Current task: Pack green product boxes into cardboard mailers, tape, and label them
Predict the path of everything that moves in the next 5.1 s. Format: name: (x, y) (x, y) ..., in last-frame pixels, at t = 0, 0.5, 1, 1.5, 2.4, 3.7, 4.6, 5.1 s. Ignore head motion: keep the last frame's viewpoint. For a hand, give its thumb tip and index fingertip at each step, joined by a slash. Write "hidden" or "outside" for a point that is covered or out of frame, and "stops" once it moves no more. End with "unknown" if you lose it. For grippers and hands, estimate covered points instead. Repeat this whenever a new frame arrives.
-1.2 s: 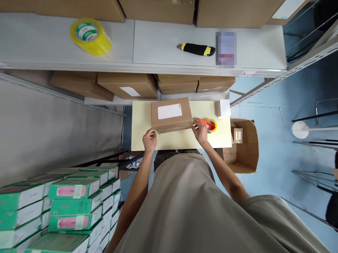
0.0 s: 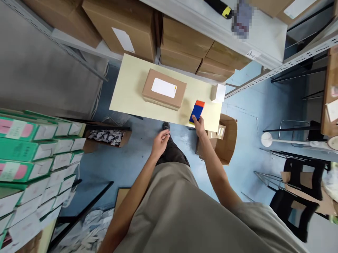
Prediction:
orange and blue tape dispenser with yellow tape: (197, 112) (191, 130) (194, 121) (208, 95) (235, 128) (240, 147) (231, 140) (235, 138)
left hand: (169, 135)/(169, 131) (185, 140)/(184, 137) (184, 118)/(181, 111) (202, 95)/(202, 96) (215, 150)/(228, 140) (209, 183)/(222, 175) unknown
right hand: (191, 114)/(192, 115) (188, 134)/(186, 135) (188, 131)/(187, 131) (201, 119)/(201, 119) (225, 136)/(223, 140) (224, 149)/(223, 152) (225, 147)/(226, 150) (230, 154)/(228, 147)

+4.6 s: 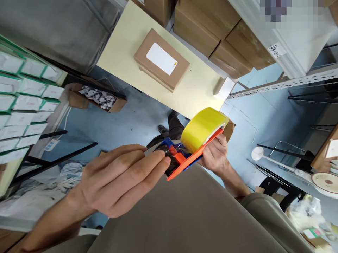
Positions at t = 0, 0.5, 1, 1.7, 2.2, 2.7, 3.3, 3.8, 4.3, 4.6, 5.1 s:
brown cardboard mailer box: (162, 60) (162, 60) (162, 60) (162, 60) (162, 60) (160, 55) (162, 61) (164, 59) (156, 71) (152, 76) (150, 76)
orange and blue tape dispenser with yellow tape: (196, 143) (202, 142) (191, 125) (188, 106) (189, 105) (183, 109) (195, 116) (192, 84) (161, 94) (162, 102) (191, 90)
right hand: (193, 148)/(195, 152) (194, 158)/(199, 150) (187, 136)/(193, 131) (183, 111)/(189, 112) (184, 110)/(189, 109) (178, 114)/(182, 113) (187, 118)/(190, 117) (184, 87)/(189, 88) (162, 101)/(156, 100) (164, 108)/(159, 106) (186, 94)/(187, 93)

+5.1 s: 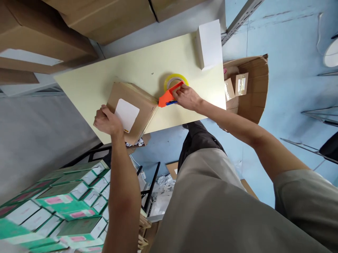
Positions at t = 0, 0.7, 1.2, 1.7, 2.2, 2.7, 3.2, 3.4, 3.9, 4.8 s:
brown cardboard mailer box: (132, 112) (119, 116) (124, 114) (124, 114) (121, 116) (121, 119) (121, 119) (121, 119) (121, 119) (123, 114)
orange and blue tape dispenser with yellow tape: (172, 91) (162, 118) (193, 100) (165, 86) (162, 88) (140, 71) hidden hidden hidden hidden
left hand: (100, 108)/(108, 109) (147, 103)/(142, 100) (154, 112)/(153, 109) (161, 113)/(155, 109) (159, 113)/(156, 108) (153, 99)/(147, 86) unknown
right hand: (172, 101)/(173, 94) (165, 125)/(162, 126) (192, 107)/(187, 104) (163, 96)/(167, 94) (160, 98)/(167, 92) (149, 90)/(157, 87) unknown

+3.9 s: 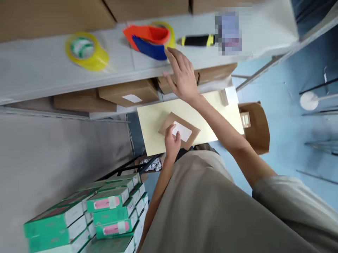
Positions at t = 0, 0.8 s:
left hand: (179, 129)/(176, 123) (194, 135)/(185, 126)

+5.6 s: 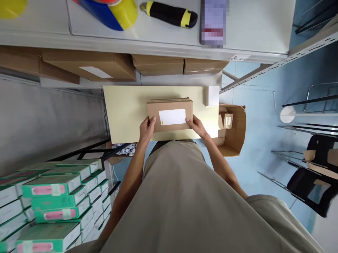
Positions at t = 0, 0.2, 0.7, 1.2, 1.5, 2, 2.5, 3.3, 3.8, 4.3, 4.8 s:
white shipping label with yellow mark: hidden hidden (213, 95) (210, 95) (210, 95) (213, 94) (216, 88) (213, 78) (217, 78) (223, 76) (207, 106)
left hand: (154, 118)/(155, 118) (153, 114)/(153, 118) (191, 108)/(191, 101) (203, 105)/(201, 100) (204, 100)/(203, 95) (206, 95)/(203, 92) (206, 91)/(205, 88) (210, 100)/(207, 93) (212, 102)/(207, 97) (211, 101)/(210, 92) (190, 115)/(191, 118)
right hand: (187, 117)/(185, 112) (181, 116)/(181, 115) (209, 102)/(215, 99) (205, 102)/(215, 98) (208, 101)/(215, 97) (221, 95)/(218, 97) (220, 78)/(219, 81) (218, 70)/(216, 72) (230, 70)/(226, 74) (234, 75)/(226, 76) (226, 106)/(219, 112)

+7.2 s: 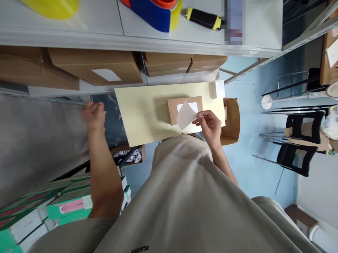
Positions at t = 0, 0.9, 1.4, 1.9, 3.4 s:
white shipping label with yellow mark: (186, 115) (194, 115) (194, 118) (193, 122) (184, 109)
right hand: (197, 113)/(197, 117) (208, 112)/(205, 113) (207, 121)/(207, 124) (207, 122)/(206, 125) (193, 106)/(195, 110)

